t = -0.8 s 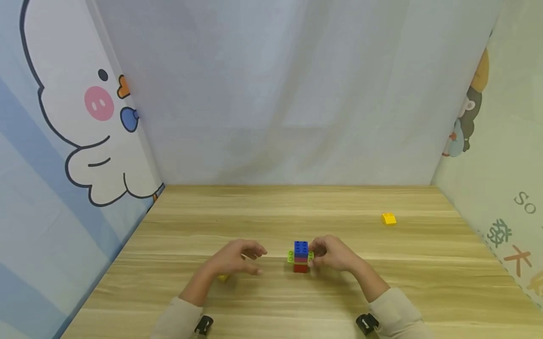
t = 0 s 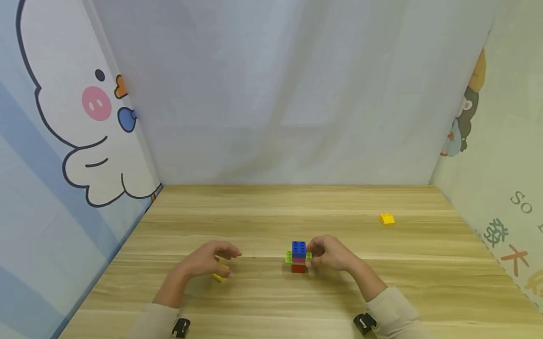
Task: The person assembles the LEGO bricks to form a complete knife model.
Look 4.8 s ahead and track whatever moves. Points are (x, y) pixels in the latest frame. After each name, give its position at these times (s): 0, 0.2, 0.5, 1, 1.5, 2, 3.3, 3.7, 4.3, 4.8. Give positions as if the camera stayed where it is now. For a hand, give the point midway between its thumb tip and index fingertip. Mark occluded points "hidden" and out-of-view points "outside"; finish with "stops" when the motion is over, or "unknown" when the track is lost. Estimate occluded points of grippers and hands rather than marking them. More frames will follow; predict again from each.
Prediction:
yellow square LEGO brick: (221, 272) (221, 272) (221, 272) (220, 271) (221, 270) (220, 267) (240, 254) (241, 251) (250, 248) (258, 244)
left hand: (237, 258) (231, 259) (226, 261) (221, 264) (221, 265) (220, 262) (240, 248) (240, 247) (249, 244) (257, 240)

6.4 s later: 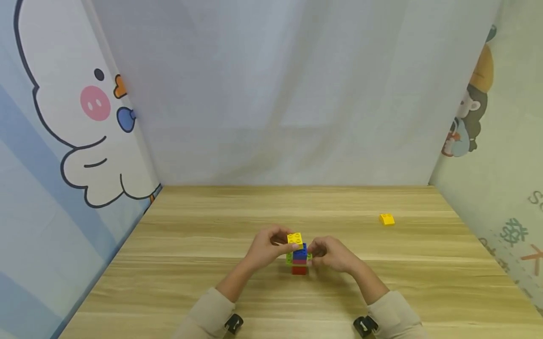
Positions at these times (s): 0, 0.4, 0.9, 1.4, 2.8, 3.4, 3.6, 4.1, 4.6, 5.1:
left hand: (290, 236) (295, 236) (297, 240) (296, 241) (293, 243) (289, 247) (288, 248) (285, 250) (288, 254) (288, 255)

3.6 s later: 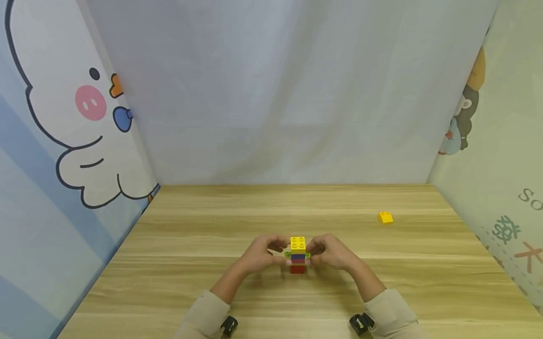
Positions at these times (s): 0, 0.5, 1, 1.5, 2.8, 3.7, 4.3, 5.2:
right hand: (302, 252) (301, 252) (302, 252) (301, 252) (317, 247) (336, 240) (350, 235) (373, 220)

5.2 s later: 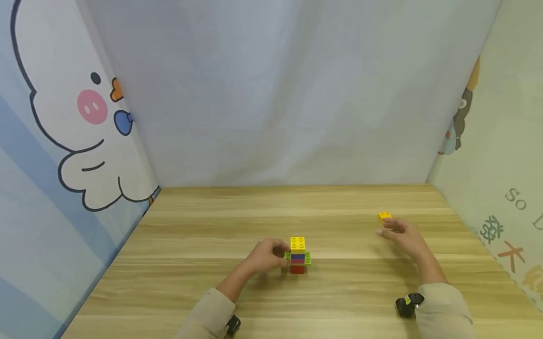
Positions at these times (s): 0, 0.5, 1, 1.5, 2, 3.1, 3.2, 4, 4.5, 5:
yellow sloped LEGO brick: (385, 217) (385, 217) (384, 217) (385, 217) (386, 220) (387, 217) (386, 217) (374, 217) (363, 217) (350, 218)
right hand: (371, 221) (376, 211) (378, 210) (378, 215) (379, 219) (379, 216) (378, 216) (367, 216) (357, 214) (344, 216)

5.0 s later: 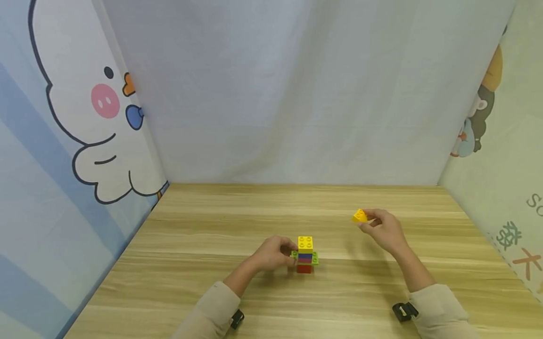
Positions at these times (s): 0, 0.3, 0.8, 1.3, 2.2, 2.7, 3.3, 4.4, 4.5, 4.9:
yellow sloped LEGO brick: (360, 217) (354, 216) (345, 221) (333, 227) (313, 234) (307, 236) stops
right hand: (352, 214) (347, 215) (338, 218) (326, 224) (306, 230) (299, 233) (299, 234) stops

